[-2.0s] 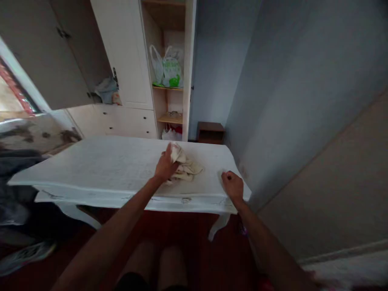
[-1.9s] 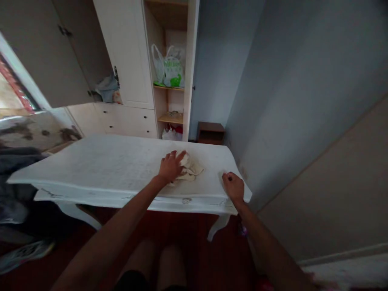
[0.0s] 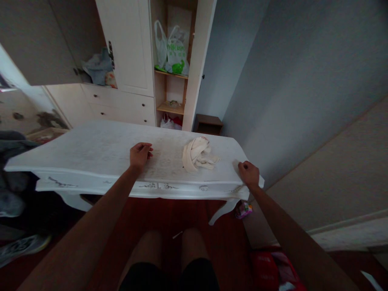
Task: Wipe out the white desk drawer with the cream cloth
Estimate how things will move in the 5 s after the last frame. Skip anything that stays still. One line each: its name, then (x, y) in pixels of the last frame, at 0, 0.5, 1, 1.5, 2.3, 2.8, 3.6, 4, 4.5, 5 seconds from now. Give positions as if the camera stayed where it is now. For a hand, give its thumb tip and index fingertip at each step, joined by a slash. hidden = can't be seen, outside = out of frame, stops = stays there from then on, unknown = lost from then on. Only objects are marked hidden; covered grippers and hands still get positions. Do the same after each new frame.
white desk drawer: (203, 188) (203, 188) (203, 188) (203, 188) (203, 193) (207, 209) (207, 229) stops
right hand: (240, 163)/(241, 170) (238, 162)/(241, 171) (232, 192)/(233, 197) (207, 184)/(199, 190) (205, 190)/(201, 196) (214, 226)/(205, 232) (221, 269)/(207, 273) (217, 276)/(205, 282) (216, 281)/outside (215, 190)/(209, 177)

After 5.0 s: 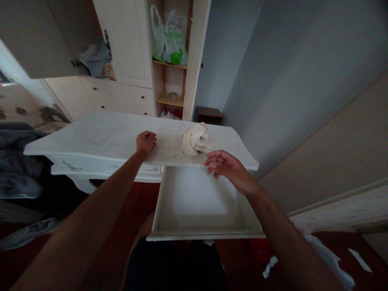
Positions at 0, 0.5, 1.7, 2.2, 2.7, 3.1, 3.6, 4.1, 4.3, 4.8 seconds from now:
cream cloth: (196, 140) (188, 140) (199, 176) (171, 180) (174, 199) (178, 220) (228, 220) (222, 178) (218, 177) (221, 185)
right hand: (210, 164)/(205, 156) (183, 146)/(193, 130) (209, 164)/(221, 165) (170, 170)/(175, 165) unknown

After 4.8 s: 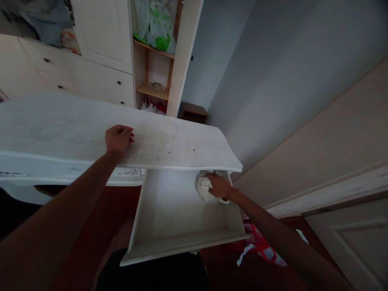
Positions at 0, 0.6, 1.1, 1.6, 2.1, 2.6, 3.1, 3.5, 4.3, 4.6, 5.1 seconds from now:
cream cloth: (206, 187) (210, 218) (229, 195) (234, 250) (132, 278) (133, 194) (183, 197) (206, 190) (158, 210) (171, 213) (211, 216)
right hand: (211, 188)/(204, 175) (222, 221)/(207, 204) (239, 201)/(227, 185) (251, 268)/(231, 230) outside/(134, 248) (142, 197)/(131, 174) (190, 197)/(184, 180) (211, 189)/(212, 177) (152, 227)/(144, 229) (157, 240)/(152, 244) (218, 224)/(201, 226)

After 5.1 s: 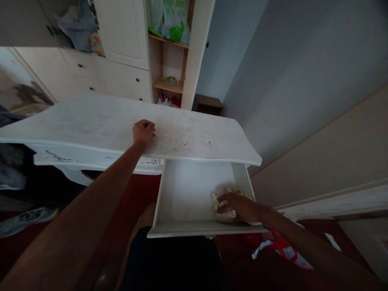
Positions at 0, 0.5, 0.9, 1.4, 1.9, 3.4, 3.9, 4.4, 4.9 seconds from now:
cream cloth: (227, 206) (250, 155) (232, 126) (222, 135) (226, 138) stops
white desk drawer: (205, 199) (205, 199) (205, 199) (205, 199) (205, 199) (211, 192) (208, 178) (204, 167) (204, 166)
right hand: (233, 214)/(217, 214) (253, 149)/(254, 137) (234, 123)/(239, 113) (222, 144)/(229, 129) (230, 241)/(221, 241) (222, 214)/(208, 220) (215, 190)/(205, 195) (208, 164)/(201, 172) (206, 163)/(200, 174)

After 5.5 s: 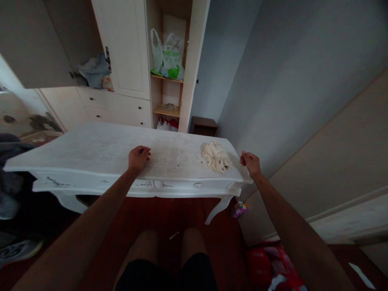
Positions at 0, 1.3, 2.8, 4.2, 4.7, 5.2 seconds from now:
cream cloth: (216, 157) (228, 160) (203, 193) (197, 200) hidden hidden
left hand: (148, 150)/(150, 150) (230, 168)/(229, 145) (187, 197)/(196, 186) (191, 188)/(178, 183) unknown
right hand: (241, 150)/(240, 159) (239, 155)/(237, 163) (242, 155)/(240, 161) (245, 156)/(244, 162) stops

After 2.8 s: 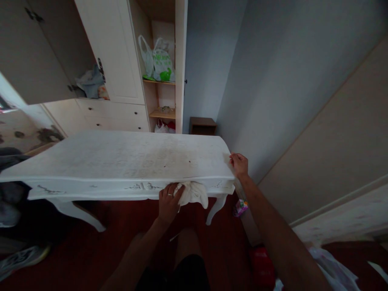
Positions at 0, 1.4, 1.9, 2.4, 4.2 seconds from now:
cream cloth: (193, 193) (186, 201) hidden hidden (222, 223)
left hand: (176, 198)/(185, 187) (179, 189)/(167, 185) unknown

